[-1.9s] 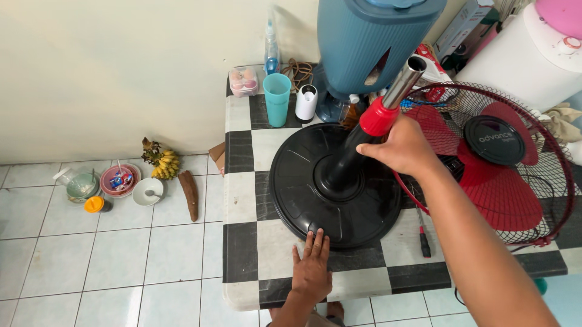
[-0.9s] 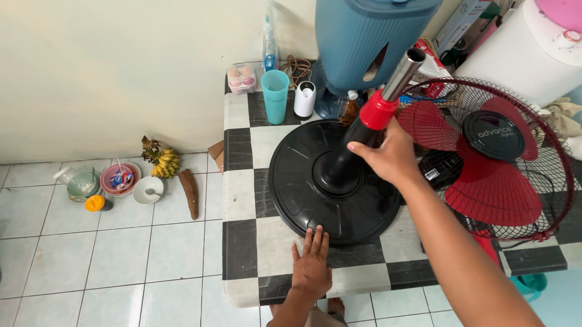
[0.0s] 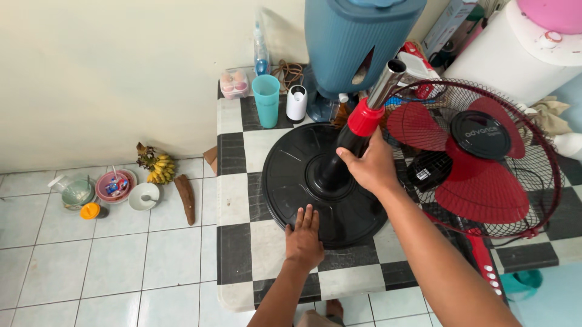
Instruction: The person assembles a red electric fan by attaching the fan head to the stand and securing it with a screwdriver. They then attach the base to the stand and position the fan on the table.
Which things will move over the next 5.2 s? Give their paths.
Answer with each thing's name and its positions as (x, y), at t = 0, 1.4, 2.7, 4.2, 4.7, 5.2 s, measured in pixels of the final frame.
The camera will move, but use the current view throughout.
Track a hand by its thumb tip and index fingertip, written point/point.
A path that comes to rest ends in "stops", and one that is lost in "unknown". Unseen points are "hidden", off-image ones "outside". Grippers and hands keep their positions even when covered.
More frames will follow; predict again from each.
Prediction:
red fan head with wire cage: (473, 156) (478, 160) (458, 159) (449, 154) (457, 157) (454, 159)
left hand: (319, 244)/(314, 210) (509, 276)/(509, 267) (415, 177)/(403, 169) (486, 211)/(443, 204) (488, 217)/(441, 210) (494, 224)/(455, 210)
right hand: (339, 151)/(357, 123) (511, 275)/(512, 266) (470, 241)/(487, 221) (517, 225)/(516, 215) (453, 216)/(454, 211) (440, 233)/(439, 224)

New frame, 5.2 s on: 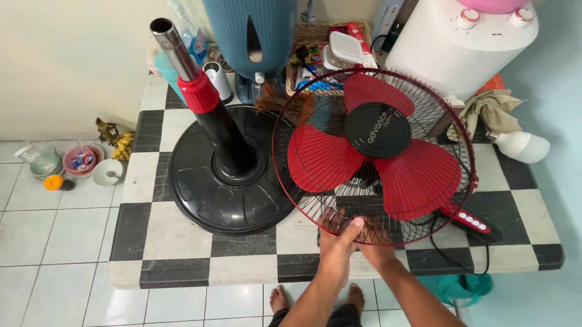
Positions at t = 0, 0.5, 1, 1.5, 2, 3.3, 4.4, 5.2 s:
red fan head with wire cage: (375, 154) (380, 152) (387, 151) (387, 151) (387, 151) (371, 157) (462, 131) (461, 203)
bunch of small metal screws: hidden hidden hidden hidden (157, 232) (168, 236) stops
left hand: (358, 222)/(340, 205) (331, 247)/(327, 214) (242, 262)/(245, 261) (178, 267)/(179, 263) (175, 263)/(159, 254) (298, 203)/(302, 191) (424, 200)/(378, 173) (418, 256)/(392, 219)
right hand: (354, 230)/(357, 221) (341, 254)/(338, 242) (293, 258)/(286, 254) (208, 246)/(198, 247) (166, 237)/(161, 221) (412, 211)/(418, 195) (490, 192)/(516, 154) (467, 240)/(480, 210)

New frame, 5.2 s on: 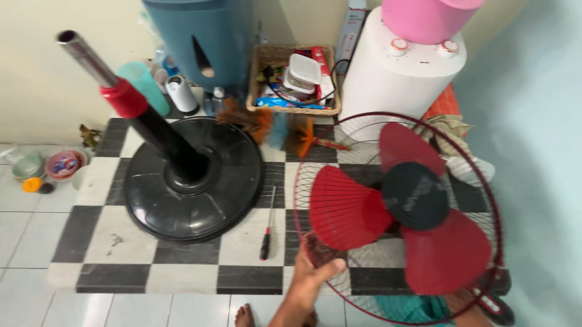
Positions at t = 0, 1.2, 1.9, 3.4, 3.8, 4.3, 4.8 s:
red fan head with wire cage: (403, 215) (376, 215) (380, 215) (329, 191) stops
left hand: (341, 263)/(326, 228) (336, 288)/(310, 254) (287, 276)/(282, 258) (137, 183)/(141, 193) (122, 181)/(138, 192) (98, 188)/(133, 186) (130, 192)/(133, 186)
right hand: (408, 252)/(419, 223) (409, 246)/(414, 215) (381, 279)/(396, 254) (148, 141)/(163, 136) (157, 153)/(170, 151) (155, 152)/(167, 150) (153, 144)/(167, 140)

